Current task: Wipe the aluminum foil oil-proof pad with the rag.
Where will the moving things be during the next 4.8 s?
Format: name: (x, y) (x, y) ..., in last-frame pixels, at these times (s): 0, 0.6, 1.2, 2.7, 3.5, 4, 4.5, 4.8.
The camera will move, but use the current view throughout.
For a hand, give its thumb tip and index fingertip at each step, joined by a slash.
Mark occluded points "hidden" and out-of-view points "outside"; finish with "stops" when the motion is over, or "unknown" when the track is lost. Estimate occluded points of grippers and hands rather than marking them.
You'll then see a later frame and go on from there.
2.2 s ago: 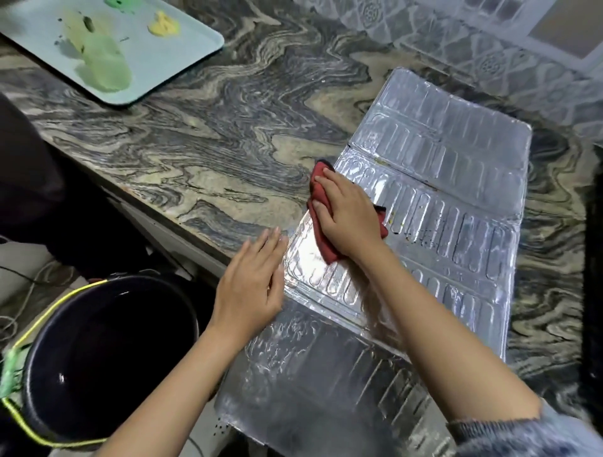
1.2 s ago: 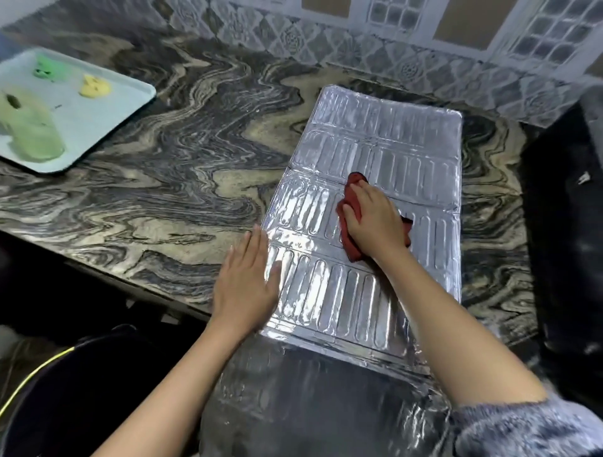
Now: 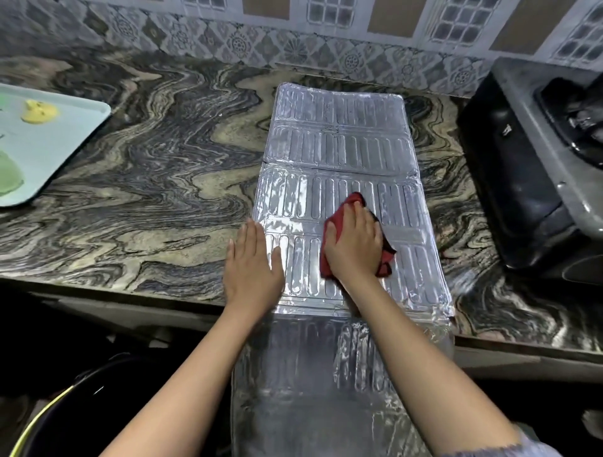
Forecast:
red rag with black trim: (351, 237) (302, 238) (286, 213) (391, 195) (340, 150) (276, 146) (281, 125) (315, 127)
left hand: (276, 245)/(254, 218) (267, 271)/(249, 237) (248, 250)/(236, 223) (271, 186)/(251, 165) (272, 184)/(252, 160) (270, 181)/(250, 157) stops
right hand: (330, 221)/(347, 201) (279, 227)/(283, 204) (263, 202)/(265, 184) (374, 178)/(384, 163) (319, 136)/(328, 123) (253, 137)/(250, 120) (263, 114)/(265, 99) (297, 115)/(300, 102)

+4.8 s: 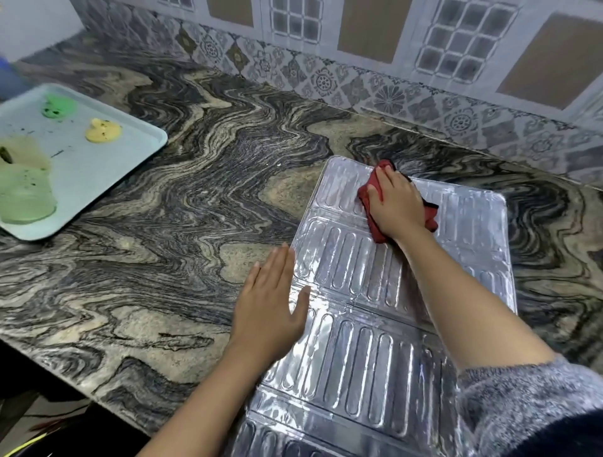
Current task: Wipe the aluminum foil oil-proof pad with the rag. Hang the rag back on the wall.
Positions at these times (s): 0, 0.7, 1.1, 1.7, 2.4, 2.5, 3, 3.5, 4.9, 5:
red rag with black trim: (390, 203) (475, 232) (480, 238) (467, 242) (523, 342) (533, 391) hidden hidden hidden hidden
left hand: (307, 285)/(288, 243) (308, 285)/(291, 244) (309, 285)/(292, 244) (313, 281)/(297, 244) outside/(534, 400) outside/(541, 424) unknown
right hand: (370, 185)/(379, 167) (460, 212)/(477, 197) (440, 227)/(475, 207) (470, 221)/(475, 208) (584, 306)/outside outside unknown

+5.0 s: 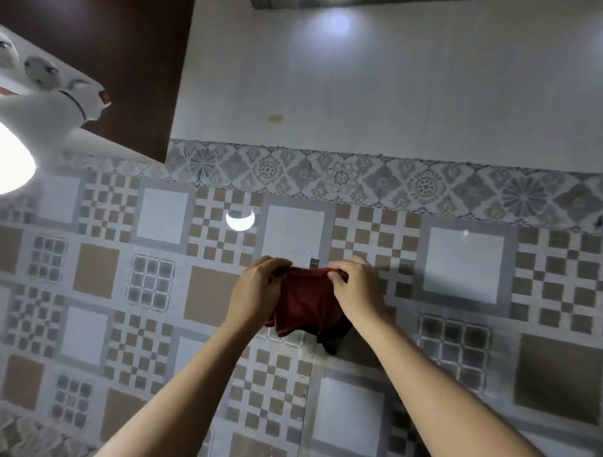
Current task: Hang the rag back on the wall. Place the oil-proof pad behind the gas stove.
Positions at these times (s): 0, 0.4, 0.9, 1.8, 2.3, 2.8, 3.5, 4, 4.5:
red rag with black trim: (307, 303) (304, 291) (304, 304) stops
left hand: (281, 273)/(292, 261) (280, 262)/(292, 253) (283, 292)/(285, 281) (278, 286)/(280, 276) (192, 320)/(195, 301) unknown
right hand: (333, 270)/(328, 265) (329, 260)/(324, 261) (324, 282)/(320, 276) (331, 291)/(324, 276) (253, 287)/(253, 263) unknown

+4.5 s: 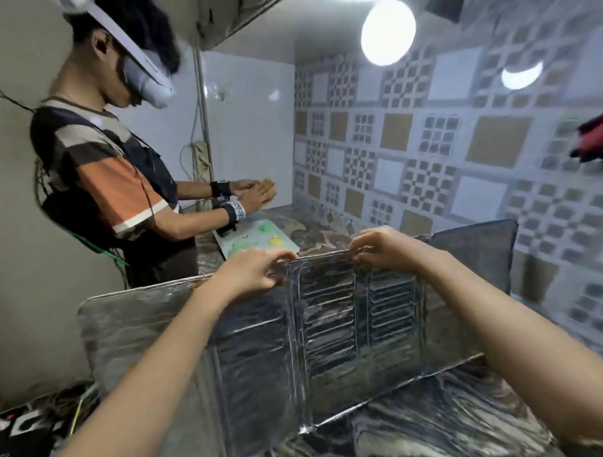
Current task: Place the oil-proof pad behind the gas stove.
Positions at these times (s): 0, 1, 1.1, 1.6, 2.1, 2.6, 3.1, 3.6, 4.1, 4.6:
folding aluminum foil oil-proof pad: (356, 335) (376, 286) (385, 276) (482, 257) outside outside outside outside outside outside
left hand: (284, 277)/(296, 252) (312, 239)/(333, 225) (323, 230)/(346, 217) (418, 209)/(433, 198) (574, 244)/outside outside outside outside outside outside
right hand: (352, 258)/(345, 255) (462, 242)/(451, 234) (475, 233)/(460, 225) outside/(585, 207) outside outside outside outside outside outside

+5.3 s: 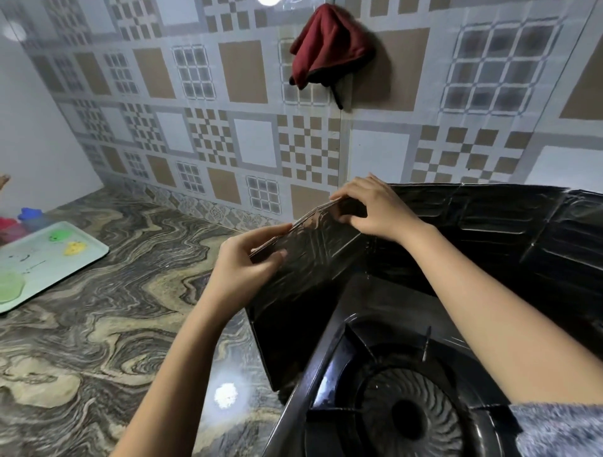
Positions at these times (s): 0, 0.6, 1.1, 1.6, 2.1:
folding aluminum foil oil-proof pad: (452, 250) (438, 249) stops
left hand: (286, 252)/(295, 222) (274, 260)/(288, 221) (268, 259)/(285, 220) (265, 265)/(281, 225) (254, 272)/(280, 235)
right hand: (343, 215)/(332, 196) (310, 232)/(303, 204) (323, 236)/(317, 204) (330, 233)/(326, 199) (365, 206)/(361, 181)

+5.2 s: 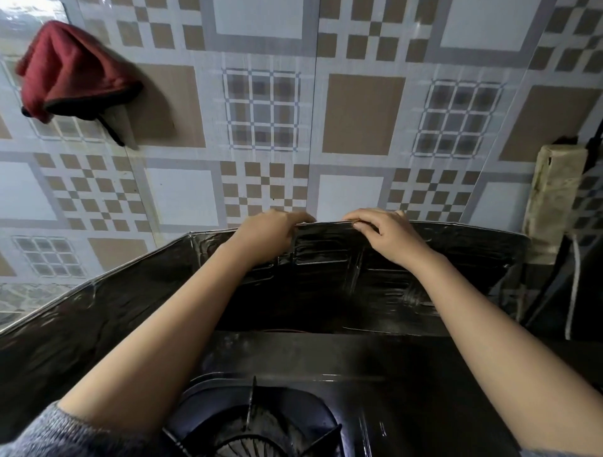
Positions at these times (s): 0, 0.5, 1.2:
folding aluminum foil oil-proof pad: (285, 279) (292, 281) (327, 283)
left hand: (290, 223)/(314, 214) (297, 225)/(320, 217) (390, 226)/(407, 218)
right hand: (355, 221)/(342, 214) (391, 226)/(377, 224) (471, 228)/(452, 223)

